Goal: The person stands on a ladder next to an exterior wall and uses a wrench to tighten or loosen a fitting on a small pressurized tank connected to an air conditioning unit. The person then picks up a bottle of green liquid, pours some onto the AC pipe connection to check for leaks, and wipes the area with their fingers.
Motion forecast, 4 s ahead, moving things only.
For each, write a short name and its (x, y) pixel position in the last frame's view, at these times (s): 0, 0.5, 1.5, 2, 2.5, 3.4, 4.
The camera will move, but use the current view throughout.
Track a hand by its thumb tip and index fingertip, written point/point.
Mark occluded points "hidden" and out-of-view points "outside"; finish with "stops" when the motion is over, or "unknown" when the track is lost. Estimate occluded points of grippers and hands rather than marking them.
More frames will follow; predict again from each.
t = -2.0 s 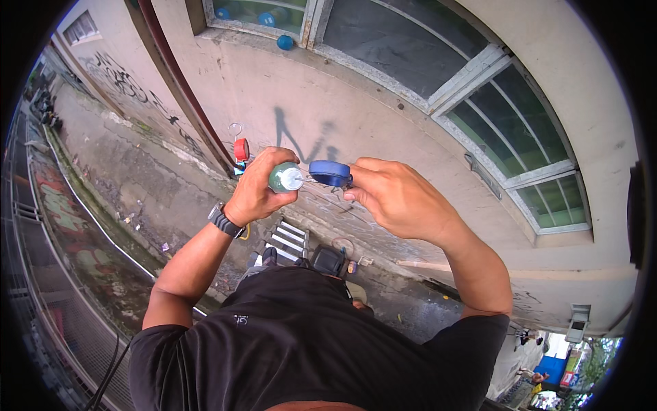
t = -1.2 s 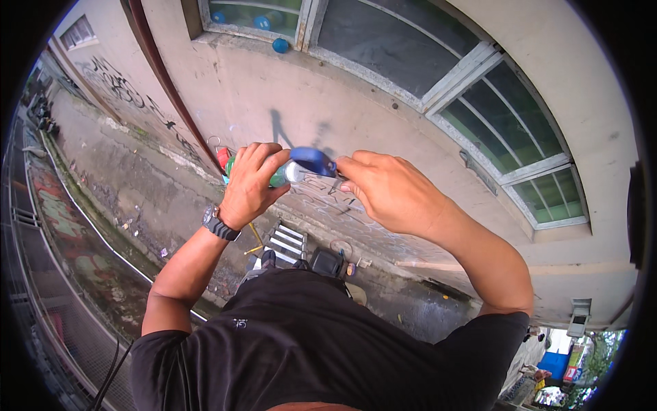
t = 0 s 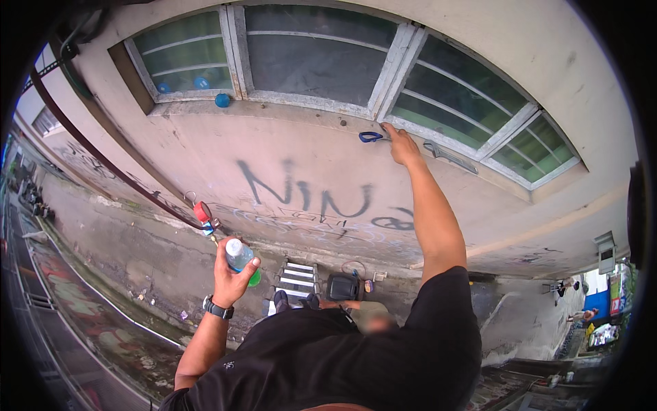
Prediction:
clear plastic bottle of green liquid: (242, 261) (243, 268) (225, 180) (260, 28) hidden hidden hidden
blue-handled scissors: (380, 137) (395, 154) (384, 133) stops
left hand: (258, 260)/(239, 241) (258, 266)/(239, 248) (223, 158)/(207, 139) (167, 37)/(147, 12) unknown
right hand: (397, 143)/(388, 130) (389, 153)/(392, 146) (269, 234)/(264, 165) (294, 64)/(283, 46) unknown

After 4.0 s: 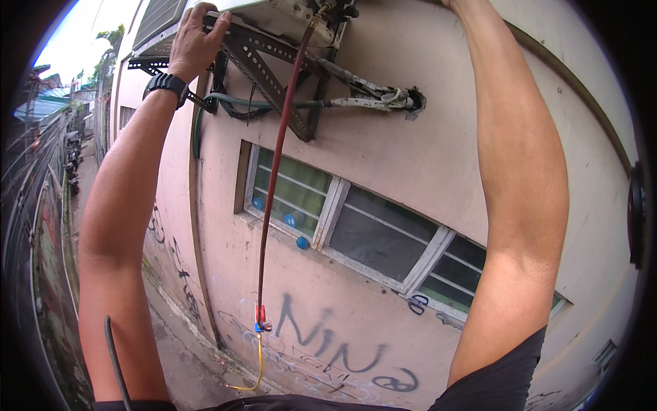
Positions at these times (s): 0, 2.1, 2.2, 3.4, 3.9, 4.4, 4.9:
clear plastic bottle of green liquid: hidden outside outside (424, 70) (422, 98) (436, 95) (447, 113)
right hand: outside outside outside (438, 65)/(452, 72) (435, 95)/(452, 101) (441, 89)/(464, 97) (461, 114)/(462, 119)

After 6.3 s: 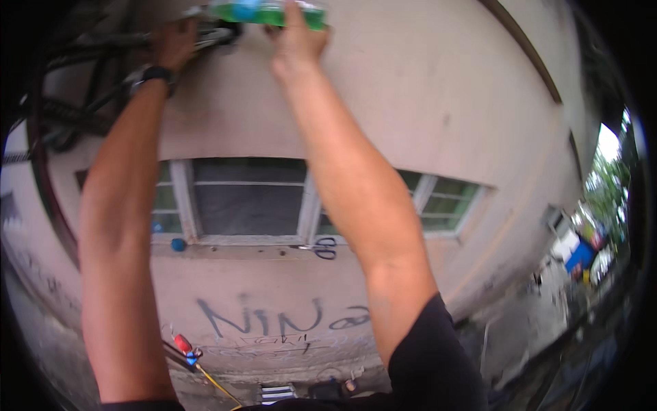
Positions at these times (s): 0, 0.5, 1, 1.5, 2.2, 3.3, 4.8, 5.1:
clear plastic bottle of green liquid: (265, 12) (262, 30) (253, 11) (230, 6) (224, 6) (268, 115) (265, 244) (230, 236)
right hand: outside/(294, 8) (267, 20)/(279, 27) outside/(290, 2) outside outside (299, 122)/(293, 120) (257, 262)/(267, 245) (231, 252)/(241, 235)

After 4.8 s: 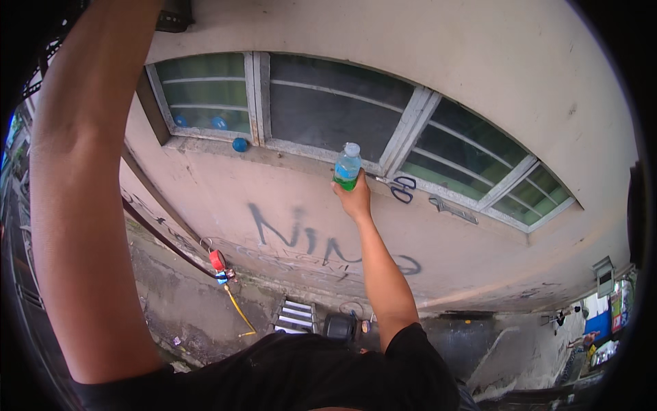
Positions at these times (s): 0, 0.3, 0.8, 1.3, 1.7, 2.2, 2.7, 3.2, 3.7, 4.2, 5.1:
clear plastic bottle of green liquid: (347, 167) (310, 148) (320, 146) stops
right hand: (333, 184)/(349, 169) (306, 165)/(322, 149) (311, 167)/(328, 152) (385, 76)/(392, 68) (417, 46)/(426, 28) (415, 49)/(425, 34) (414, 51)/(422, 34) unknown

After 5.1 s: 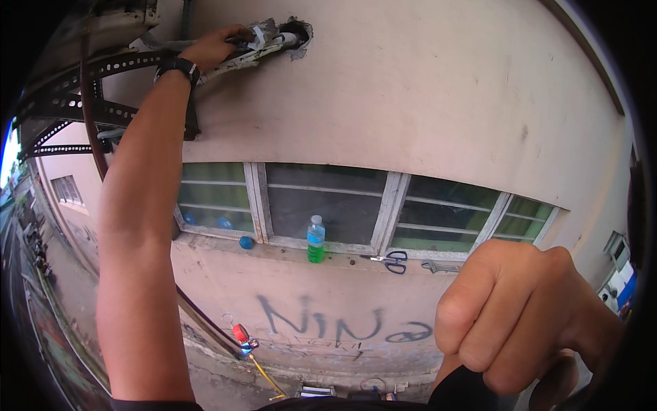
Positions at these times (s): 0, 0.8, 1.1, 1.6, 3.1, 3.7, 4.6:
left hand: (233, 50)/(252, 34) (238, 46)/(254, 21) (236, 45)/(248, 22) (243, 45)/(256, 23) (269, 25)/(261, 20) (257, 20)/(264, 13) (258, 25)/(244, 17)
right hand: (526, 398)/(564, 364) (525, 399)/(552, 384) (444, 133)/(428, 81) (388, 103)/(391, 84) stops

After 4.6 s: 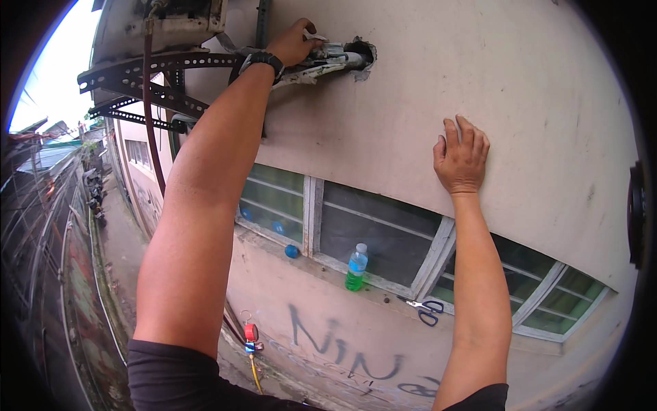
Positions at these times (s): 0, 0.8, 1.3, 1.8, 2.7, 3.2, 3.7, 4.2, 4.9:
left hand: (322, 42)/(309, 32) (311, 45)/(318, 41) (319, 64)/(322, 47) (320, 65)/(324, 46) (321, 68)/(325, 47) (319, 68)/(323, 46) (316, 66)/(319, 45) (309, 60)/(317, 46) (307, 60)/(308, 40)
right hand: (444, 139)/(448, 120) (443, 139)/(446, 120) (446, 140)/(449, 120) (447, 141)/(450, 120) (447, 141)/(450, 120) (447, 140)/(450, 120) (446, 139)/(450, 122) (459, 137)/(460, 124) (459, 136)/(457, 127)

